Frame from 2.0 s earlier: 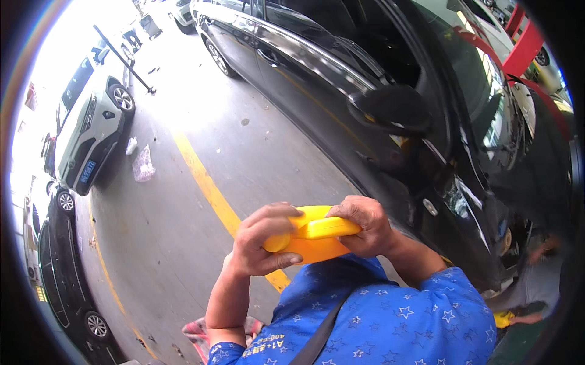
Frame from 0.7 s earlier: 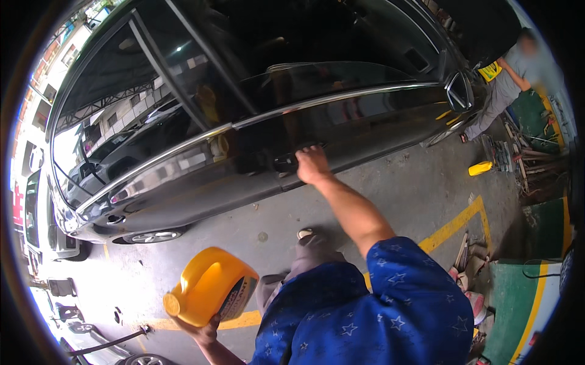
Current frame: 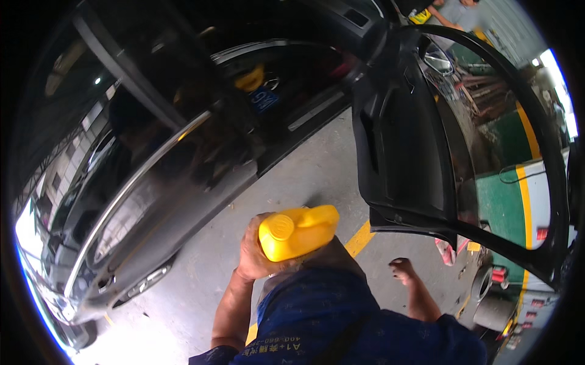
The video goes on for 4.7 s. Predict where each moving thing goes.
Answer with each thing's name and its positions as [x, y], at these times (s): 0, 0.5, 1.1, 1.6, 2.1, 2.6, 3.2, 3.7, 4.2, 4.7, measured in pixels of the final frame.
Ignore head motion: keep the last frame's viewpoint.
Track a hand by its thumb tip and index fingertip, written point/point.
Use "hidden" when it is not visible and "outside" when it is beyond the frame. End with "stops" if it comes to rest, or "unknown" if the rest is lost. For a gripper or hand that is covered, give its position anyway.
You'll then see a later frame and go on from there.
yellow coolant jug: [298, 233] [358, 159] [364, 167] [363, 164] [397, 244] [456, 259] [371, 317] [455, 251] [486, 169] [482, 156]
black car door: [434, 146] [434, 146] [434, 146] [434, 146] [434, 146] [444, 167] [357, 141] [368, 69] stops
black gas strut rod: hidden hidden hidden [333, 100] [337, 116] [134, 201] outside [507, 215] [490, 102] [473, 63]
small black strut end fitting: hidden hidden hidden hidden [326, 199] [249, 263] [430, 238] [494, 214] [504, 130] [490, 73]
left hand: [296, 263]/[277, 219] [347, 174]/[353, 138] [305, 88]/[301, 88] [333, 95]/[335, 97] [334, 151]/[337, 160] [201, 246]/[219, 229] outside [497, 208]/[495, 206] [495, 109]/[493, 110] [480, 64]/[480, 64]
right hand: [390, 262]/[392, 259] [377, 169]/[379, 160] [384, 165]/[389, 163] [386, 169]/[390, 163] [421, 258]/[425, 253] [482, 264]/[486, 263] [401, 291]/[404, 280] [462, 254]/[467, 242] [492, 178]/[491, 174] [485, 158]/[484, 156]

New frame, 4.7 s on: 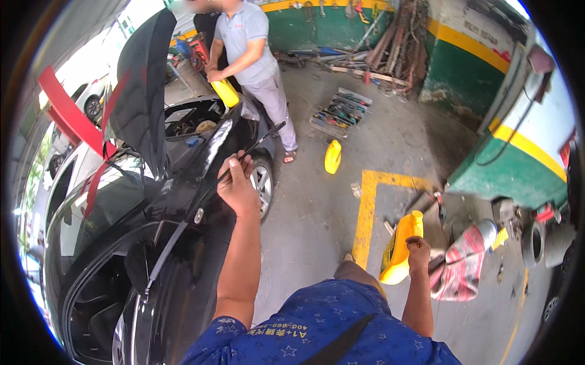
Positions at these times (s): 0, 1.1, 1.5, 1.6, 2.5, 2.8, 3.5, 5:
yellow coolant jug: [400, 248] [369, 129] [367, 120] [368, 122] [369, 127] [369, 128] [378, 140] [316, 86]
black gas strut rod: [201, 203] [222, 84] [227, 84] [228, 82] [232, 88] [232, 90] [245, 86] [276, 80]
small black strut end fitting: [279, 127] [247, 49] [248, 46] [249, 45] [250, 46] [251, 48] hidden hidden
left hand: [230, 161]/[234, 155] [237, 62]/[237, 61] [240, 60]/[240, 59] [241, 59]/[241, 58] [244, 61]/[243, 58] [244, 63]/[243, 60] [246, 68]/[245, 69] [269, 75]/[265, 73]
right hand: [408, 245]/[406, 241] [377, 122]/[375, 121] [375, 116]/[373, 114] [377, 117]/[374, 115] [376, 122]/[374, 120] [376, 123]/[373, 122] [385, 137]/[382, 136] [324, 84]/[323, 86]

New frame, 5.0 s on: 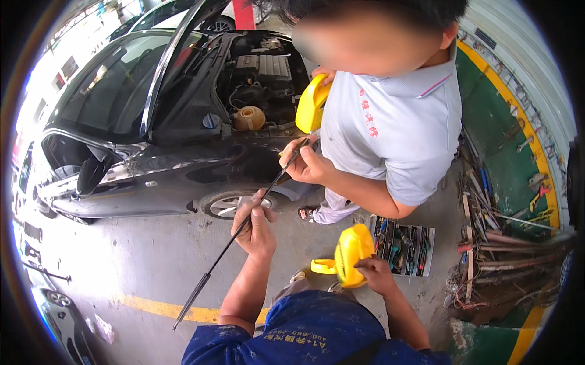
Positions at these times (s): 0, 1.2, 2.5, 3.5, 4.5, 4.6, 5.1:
yellow coolant jug: [354, 255] [304, 232] [490, 266] [441, 99] [376, 44] [372, 42] [363, 31]
black gas strut rod: [234, 237] [212, 226] [451, 177] [413, 99] [365, 83] [357, 75] [320, 34]
left hand: [257, 210]/[257, 200] [211, 222]/[215, 210] [453, 190]/[452, 185] [419, 101]/[418, 104] [374, 85]/[372, 87] [366, 77]/[365, 79] [327, 34]/[325, 37]
right hand: [359, 270]/[356, 267] [308, 223]/[301, 227] [492, 266]/[489, 263] [448, 107]/[447, 107] [376, 37]/[374, 36] [372, 33]/[371, 32] [362, 27]/[362, 28]

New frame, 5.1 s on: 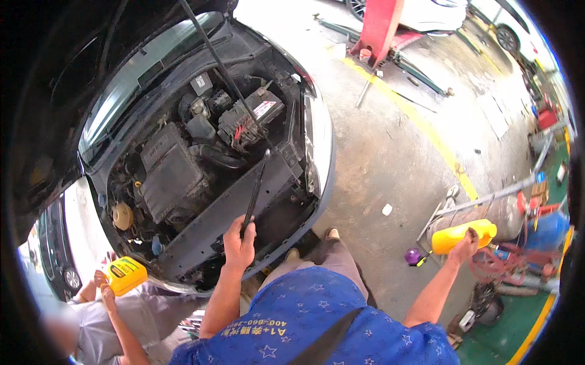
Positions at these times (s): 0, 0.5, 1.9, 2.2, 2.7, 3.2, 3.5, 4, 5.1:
yellow coolant jug: [462, 236] [406, 104] [320, 75] [320, 81] [312, 75] [315, 66] [318, 65] [316, 66] [363, 116]
black gas strut rod: [252, 203] [256, 132] [371, 129] [379, 122] [399, 93] [391, 46] outside hidden [412, 112]
small black strut end fitting: hidden hidden [304, 75] [299, 84] [295, 80] [257, 50] [246, 3] outside hidden
left hand: [252, 224]/[252, 221] [277, 139]/[287, 147] [422, 208]/[407, 195] [359, 113]/[349, 114] [363, 85]/[353, 92] [380, 43]/[366, 50] outside unknown
right hand: [469, 231]/[470, 227] [440, 121]/[438, 117] [295, 65]/[306, 74] [291, 78]/[304, 79] [292, 80]/[305, 79] [304, 68]/[312, 68] [310, 65]/[317, 67] [314, 62]/[321, 66] [295, 116]/[291, 121]

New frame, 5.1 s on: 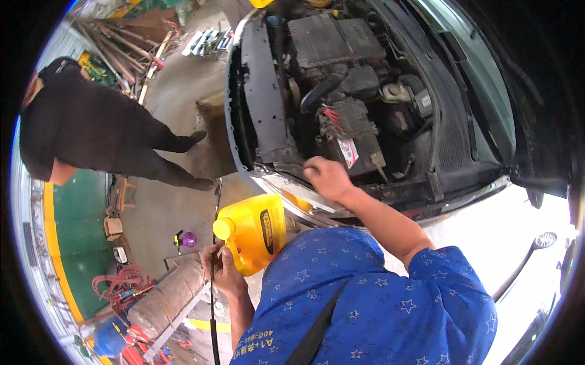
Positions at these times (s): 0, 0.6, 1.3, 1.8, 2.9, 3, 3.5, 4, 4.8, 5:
yellow coolant jug: [250, 234] [237, 225] [245, 218] [247, 201] [241, 200] [241, 202] [233, 205] [257, 211] stops
black gas strut rod: [213, 278] [209, 267] [217, 269] [210, 248] [205, 237] [205, 239] [197, 258] [211, 247] [212, 243] [210, 242]
left hand: [224, 250]/[216, 245] [216, 242]/[210, 237] [229, 225]/[224, 222] [225, 210]/[220, 205] [210, 212]/[213, 206] [210, 213]/[213, 207] [202, 220]/[206, 216] [220, 219]/[223, 214] stops
right hand: [307, 171]/[307, 167] [336, 175]/[339, 174] [334, 164]/[337, 161] [341, 176]/[344, 173] [354, 165]/[357, 166] [352, 169]/[355, 169] [352, 161]/[355, 163] [351, 163]/[352, 161] [355, 164]/[351, 159] [355, 161]/[349, 159]

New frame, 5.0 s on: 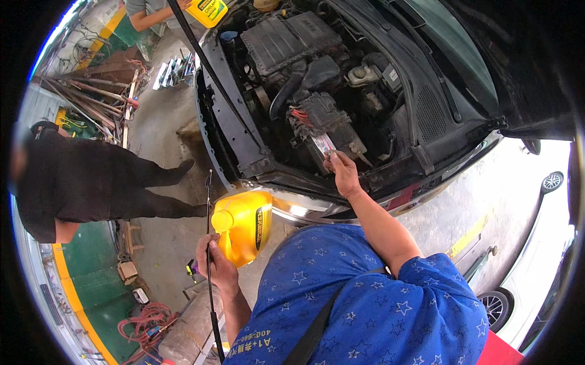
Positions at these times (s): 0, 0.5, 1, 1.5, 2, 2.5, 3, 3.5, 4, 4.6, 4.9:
yellow coolant jug: [242, 227] [240, 226] [239, 222] [266, 229] [268, 214] [272, 211] [271, 210] [265, 212] [247, 224] [235, 242] [238, 243]
black gas strut rod: [208, 269] [208, 272] [207, 268] [212, 233] [198, 180] [204, 168] [202, 166] [197, 180] [172, 238] [179, 272] [181, 273]
small black strut end fitting: [333, 155] [329, 158] [323, 151] [322, 162] [319, 168] [319, 168] [320, 168] [321, 167] [328, 150] stops
left hand: [211, 244]/[211, 237] [210, 243]/[210, 236] [209, 240]/[210, 233] [234, 218]/[239, 213] [238, 175]/[244, 174] [247, 166]/[252, 166] [249, 165]/[254, 165] [231, 175]/[237, 175] [205, 213]/[209, 208] [194, 245]/[198, 240] [195, 246]/[199, 241]
right hand: [332, 155]/[326, 154] [324, 160]/[322, 155] [319, 149]/[320, 146] [316, 165]/[316, 160] [315, 171]/[313, 167] [316, 172]/[314, 168] [316, 171]/[315, 168] [317, 171]/[315, 167] [322, 150]/[325, 152] [318, 153]/[321, 154] [318, 153]/[320, 155]

